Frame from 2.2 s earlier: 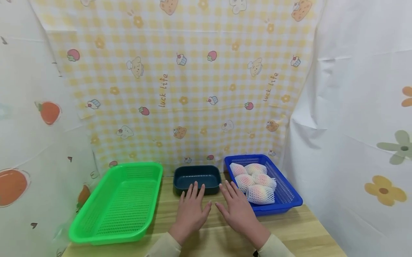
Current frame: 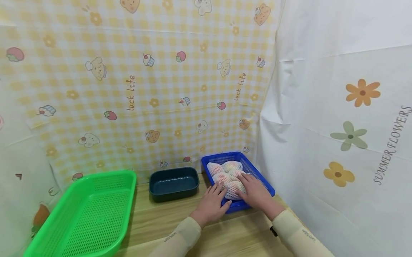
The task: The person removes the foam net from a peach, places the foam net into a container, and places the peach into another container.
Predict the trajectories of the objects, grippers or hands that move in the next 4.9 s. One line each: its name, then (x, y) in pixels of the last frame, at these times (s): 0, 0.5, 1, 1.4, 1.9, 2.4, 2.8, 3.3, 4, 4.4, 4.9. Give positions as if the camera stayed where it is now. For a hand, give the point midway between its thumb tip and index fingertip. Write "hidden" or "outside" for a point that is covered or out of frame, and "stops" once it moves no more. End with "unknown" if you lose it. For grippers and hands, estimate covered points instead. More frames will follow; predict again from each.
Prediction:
yellow-pink peach: (234, 189) (234, 189) (234, 189) (234, 190) (233, 190) (234, 189) (233, 185) (226, 180) (197, 192) (186, 199) (180, 213)
white foam net: (234, 190) (234, 190) (234, 190) (233, 190) (232, 190) (233, 189) (232, 185) (224, 180) (196, 192) (184, 199) (179, 213)
left hand: (228, 196) (228, 197) (228, 197) (228, 197) (228, 197) (228, 198) (222, 197) (195, 201) (163, 210) (158, 212) (156, 212)
right hand: (235, 185) (231, 186) (230, 190) (230, 192) (230, 193) (231, 191) (230, 187) (225, 181) (194, 196) (183, 202) (178, 215)

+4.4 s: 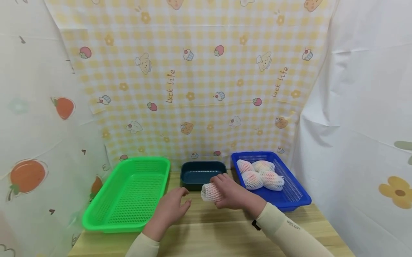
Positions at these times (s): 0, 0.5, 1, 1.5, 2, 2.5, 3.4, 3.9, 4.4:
yellow-pink peach: (214, 192) (208, 205) (205, 212) (205, 213) (207, 211) (207, 211) (208, 210) (209, 203) (215, 192)
white foam net: (212, 192) (206, 205) (204, 212) (204, 213) (208, 211) (208, 211) (207, 210) (209, 203) (213, 192)
right hand: (211, 195) (205, 206) (201, 214) (200, 213) (204, 202) (209, 201) (205, 209) (207, 203) (211, 193)

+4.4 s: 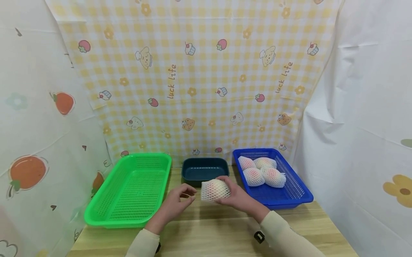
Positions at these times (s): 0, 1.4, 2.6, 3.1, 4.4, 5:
yellow-pink peach: (216, 190) (211, 194) (208, 192) (205, 190) (201, 191) (199, 191)
white foam net: (215, 190) (210, 194) (209, 192) (209, 190) (210, 189) (212, 169)
left hand: (194, 196) (204, 196) (202, 194) (201, 192) stops
right hand: (213, 191) (206, 195) (205, 194) (209, 194) (213, 193) (215, 168)

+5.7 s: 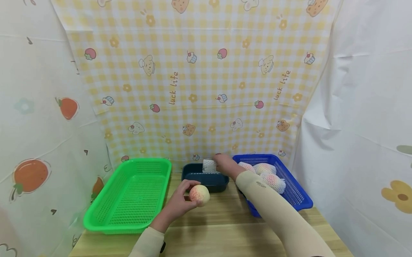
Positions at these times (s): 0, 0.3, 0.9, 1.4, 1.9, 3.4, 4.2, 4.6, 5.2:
white foam net: (210, 166) (209, 164) (209, 163) (209, 173) (208, 179) (212, 179) stops
right hand: (213, 166) (210, 164) (210, 163) (211, 171) (207, 182) (210, 177) (213, 190) (213, 192) (213, 196)

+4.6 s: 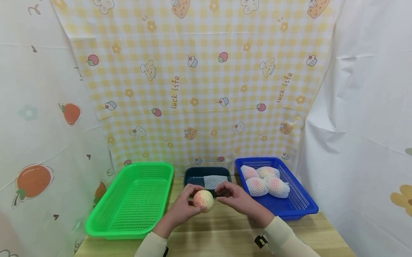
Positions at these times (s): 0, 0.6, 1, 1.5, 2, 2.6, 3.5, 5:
yellow-pink peach: (203, 201) (200, 202) (194, 201) (184, 196) (174, 192) (157, 184) (141, 170) (137, 171)
left hand: (203, 200) (201, 201) (195, 201) (184, 196) (172, 190) (156, 181) (139, 167) (132, 167)
right hand: (215, 196) (215, 200) (216, 203) (217, 204) (217, 207) (217, 209) (218, 211) (219, 213)

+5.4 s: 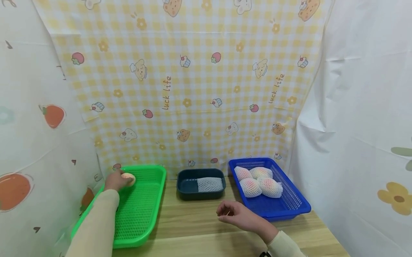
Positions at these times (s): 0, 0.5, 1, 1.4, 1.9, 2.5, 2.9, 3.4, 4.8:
left hand: (123, 176) (124, 179) (125, 179) (123, 179) (126, 175) (171, 176) (196, 199) (202, 211) (235, 201)
right hand: (216, 217) (215, 219) (215, 221) (215, 223) (215, 222) (216, 215) (215, 213) (214, 214) (246, 199)

